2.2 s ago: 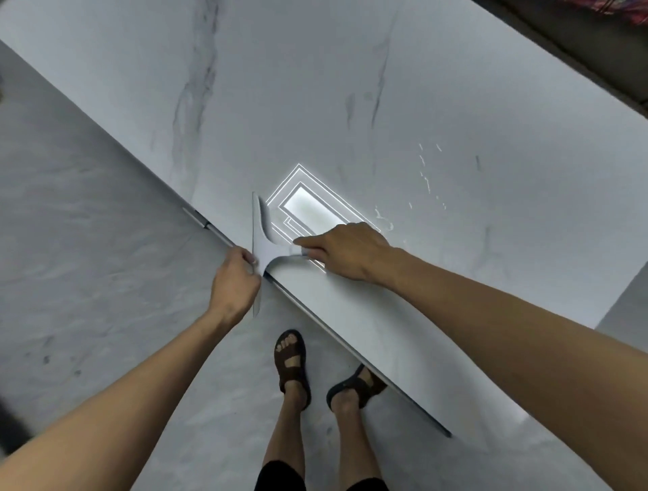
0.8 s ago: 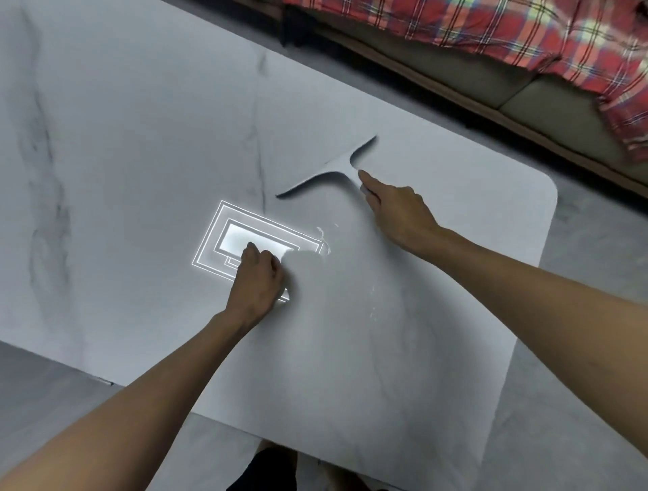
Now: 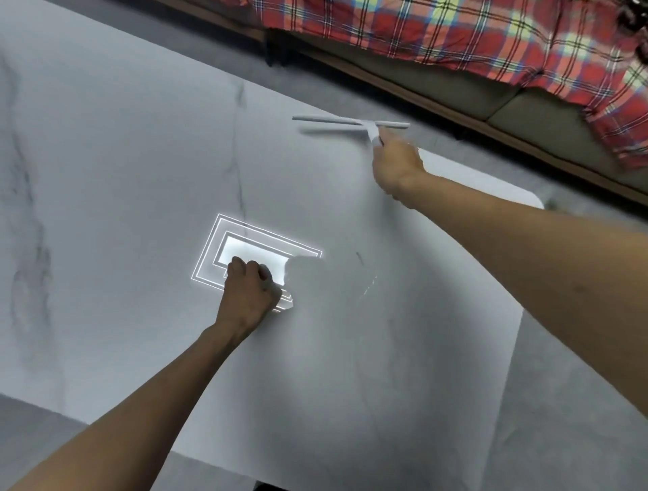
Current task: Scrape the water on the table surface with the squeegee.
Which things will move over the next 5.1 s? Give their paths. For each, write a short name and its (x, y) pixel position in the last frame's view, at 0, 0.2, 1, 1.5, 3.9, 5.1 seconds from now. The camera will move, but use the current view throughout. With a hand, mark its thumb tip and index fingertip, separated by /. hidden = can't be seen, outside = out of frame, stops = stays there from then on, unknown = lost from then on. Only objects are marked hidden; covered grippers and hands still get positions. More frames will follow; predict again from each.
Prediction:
white squeegee: (370, 128) (320, 131) (421, 142) (441, 257) (498, 207) (429, 212)
left hand: (266, 282)/(262, 285) (248, 275)/(248, 277) (304, 298)/(306, 280) (314, 300)/(318, 281) (315, 312)/(310, 304) (293, 428)/(294, 414)
right hand: (381, 147)/(375, 138) (331, 163)/(326, 138) (445, 162)/(439, 147) (472, 285)/(464, 262) (479, 233)/(488, 215) (427, 236)/(432, 234)

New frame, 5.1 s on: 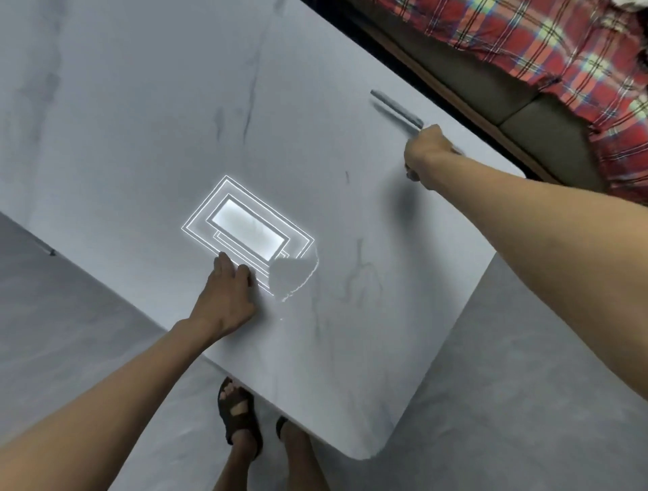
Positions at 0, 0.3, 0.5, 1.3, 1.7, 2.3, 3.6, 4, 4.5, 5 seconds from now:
white squeegee: (421, 127) (308, 188) (316, 260) (197, 367) (297, 354) (301, 405) (467, 220) (457, 327) (507, 243) (444, 358)
left hand: (240, 298)/(245, 287) (220, 303)/(228, 291) (214, 323)/(223, 308) (172, 336)/(174, 320) (232, 372)/(238, 343) (228, 362)/(237, 340) (311, 354)/(313, 335) (314, 350)/(313, 331) (314, 357)/(316, 334) (303, 363)/(308, 347)
right hand: (414, 148)/(419, 154) (325, 227)/(323, 194) (351, 306)/(341, 272) (258, 371)/(232, 349) (352, 373)/(335, 344) (361, 423)/(338, 390) (474, 247)/(467, 229) (482, 366)/(473, 333) (501, 265)/(487, 255) (460, 415)/(461, 375)

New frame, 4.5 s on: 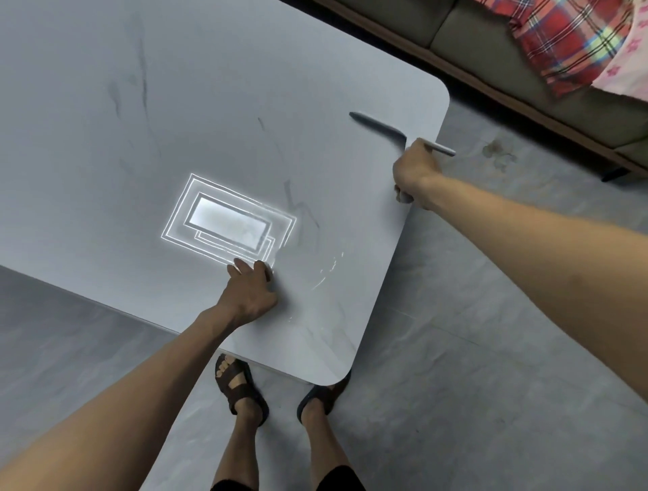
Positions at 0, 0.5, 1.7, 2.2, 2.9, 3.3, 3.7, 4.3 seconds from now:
white squeegee: (410, 140) (372, 266) (193, 366) (286, 347) (414, 382) (221, 360) (213, 314) (422, 367)
left hand: (262, 300)/(263, 281) (248, 306)/(252, 292) (169, 351)/(167, 333) (220, 364)/(225, 338) (260, 363)/(266, 347) (184, 346)/(181, 335) (193, 353)/(192, 335) (274, 373)/(280, 359)
right hand: (411, 165)/(395, 158) (394, 313)/(392, 278) (236, 367)/(218, 346) (337, 358)/(320, 335) (455, 398)/(438, 373) (261, 348)/(242, 337) (260, 313)/(250, 300) (456, 377)/(442, 361)

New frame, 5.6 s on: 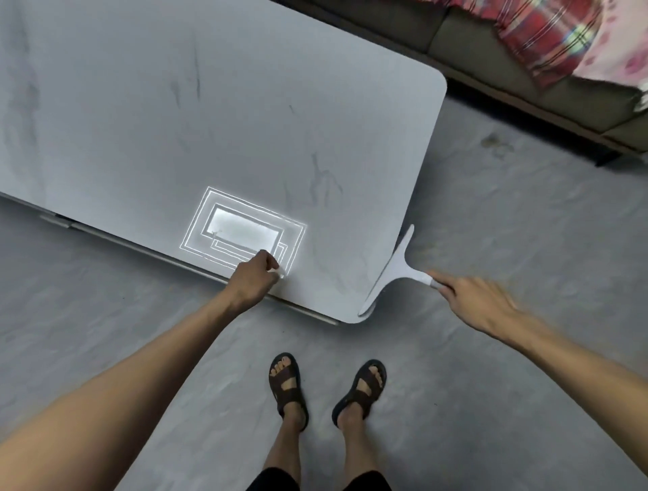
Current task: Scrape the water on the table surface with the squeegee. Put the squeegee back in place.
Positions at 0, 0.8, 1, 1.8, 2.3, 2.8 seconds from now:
white squeegee: (399, 268) (404, 260) (411, 270) hidden outside outside
left hand: (273, 275)/(276, 269) (311, 281)/(313, 290) (350, 349)/(349, 360) unknown
right hand: (437, 280)/(423, 270) (420, 282)/(414, 294) (419, 315)/(427, 323) outside outside outside

